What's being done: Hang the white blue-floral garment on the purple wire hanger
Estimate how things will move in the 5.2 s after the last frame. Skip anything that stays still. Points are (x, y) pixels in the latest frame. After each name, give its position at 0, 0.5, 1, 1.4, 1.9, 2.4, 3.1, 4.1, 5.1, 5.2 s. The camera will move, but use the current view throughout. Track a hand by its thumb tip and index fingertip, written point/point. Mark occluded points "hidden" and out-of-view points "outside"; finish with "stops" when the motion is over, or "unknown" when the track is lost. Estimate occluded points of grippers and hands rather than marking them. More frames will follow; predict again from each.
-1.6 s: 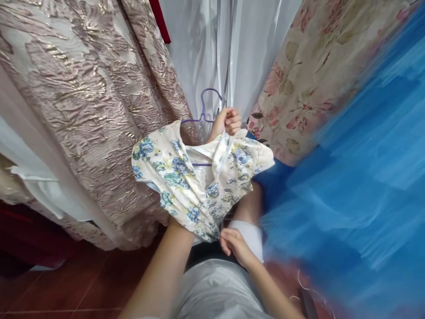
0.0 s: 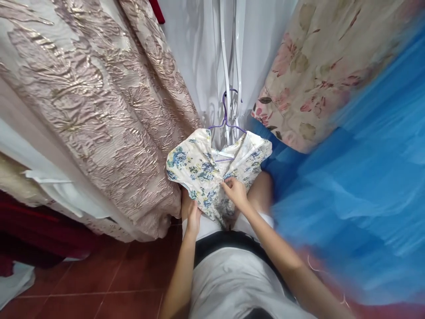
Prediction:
white blue-floral garment: (216, 177) (214, 178) (218, 175) (215, 174) (215, 175) (218, 174) (223, 177) (229, 191) (257, 211) (259, 204)
left hand: (198, 199)/(199, 191) (202, 201)/(198, 195) (222, 193)/(220, 190) (229, 197)/(228, 201) (228, 205)/(224, 211) (224, 211)/(221, 217) (226, 133)/(227, 138) (208, 172)/(212, 173) (230, 204)/(223, 208) (226, 196)/(221, 203)
right hand: (223, 183)/(225, 184) (222, 183)/(222, 183) (230, 189)/(228, 189) (232, 183)/(231, 185) (229, 155)/(228, 154) (229, 134)/(228, 135) (232, 136)/(233, 135) (226, 202)/(225, 204) (283, 187)/(279, 184) (289, 175)/(292, 174)

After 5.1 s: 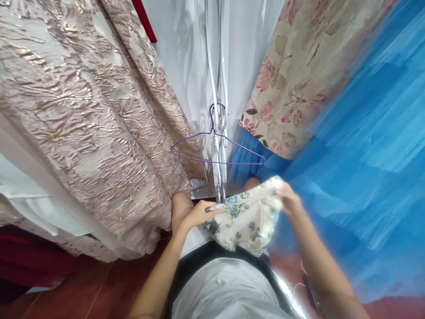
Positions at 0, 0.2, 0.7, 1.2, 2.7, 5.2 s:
white blue-floral garment: (247, 217) (249, 210) (238, 187) (228, 189) (220, 187) (216, 182)
left hand: (221, 211)/(215, 216) (217, 203)/(212, 211) (221, 203)/(223, 198) (187, 193)/(188, 196) (183, 145)/(180, 140) unknown
right hand: (270, 192)/(266, 189) (275, 180)/(278, 179) (246, 129)/(251, 132) (233, 146)/(238, 145) (262, 154)/(260, 159) (226, 202)/(222, 207)

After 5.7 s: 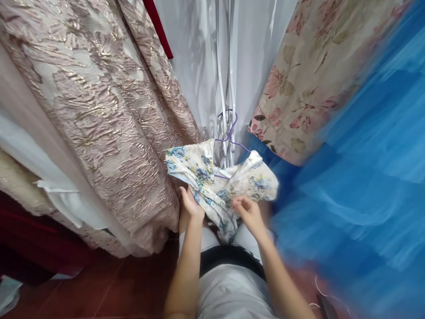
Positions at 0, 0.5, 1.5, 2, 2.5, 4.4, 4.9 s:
white blue-floral garment: (220, 188) (230, 185) (231, 180) (227, 183) (228, 183) (256, 193) (232, 226)
right hand: (233, 200)/(232, 204) (226, 203)/(228, 206) (237, 211)/(238, 214) (237, 180)/(237, 182) (237, 148)/(238, 150) unknown

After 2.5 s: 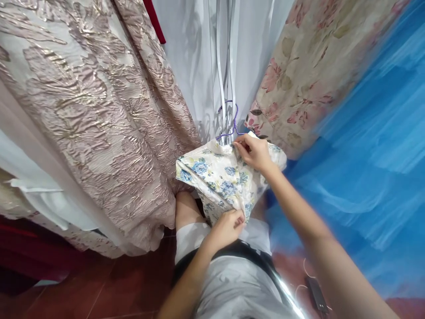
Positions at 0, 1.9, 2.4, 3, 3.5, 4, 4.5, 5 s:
white blue-floral garment: (227, 179) (255, 188) (231, 221) (245, 222) (241, 195) (218, 190) (214, 185) (220, 192)
left hand: (242, 223)/(243, 226) (270, 185)/(268, 192) (242, 188)/(241, 195) (226, 221)/(220, 222) (186, 187)/(193, 182) (184, 168)/(181, 173) (201, 134)/(196, 142) (206, 139)/(202, 144)

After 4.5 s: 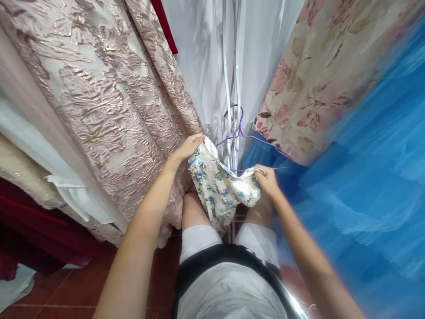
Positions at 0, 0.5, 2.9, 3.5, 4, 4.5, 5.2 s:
white blue-floral garment: (219, 188) (224, 195) (174, 190) (211, 184) (225, 182) (229, 178) (225, 181)
purple wire hanger: (241, 149) (241, 149) hidden hidden (224, 146) stops
right hand: (254, 174)/(257, 179) (255, 180)/(248, 181) (216, 231)/(211, 197) (245, 209)/(240, 205) (225, 197)/(227, 196) (230, 190)/(230, 191) (233, 210)/(235, 219)

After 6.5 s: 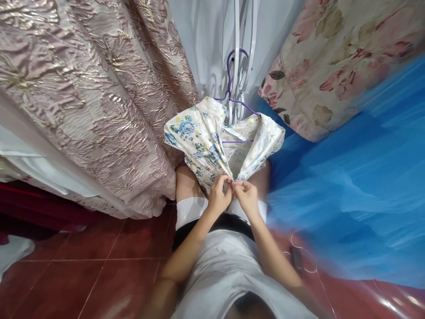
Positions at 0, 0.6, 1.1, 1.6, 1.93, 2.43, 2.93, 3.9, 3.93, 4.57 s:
white blue-floral garment: (222, 152) (223, 150) (220, 146) (221, 147) (222, 160) (226, 152) (236, 159) (251, 205) (254, 201) (233, 171)
left hand: (230, 184)/(231, 182) (233, 184)/(232, 184) (229, 189)/(228, 190) (224, 168)/(224, 163) (231, 119)/(230, 124) (181, 80)/(181, 90) (195, 139)/(196, 147) (230, 195)/(228, 195) (228, 193)/(225, 194) (191, 172)/(188, 179)
right hand: (233, 182)/(234, 189) (236, 186)/(235, 189) (230, 134)/(229, 141) (235, 119)/(234, 129) (233, 127)/(234, 136) (222, 158)/(222, 160) (225, 181)/(225, 183) (275, 175)/(271, 180) (281, 171)/(278, 175) (242, 114)/(248, 122)

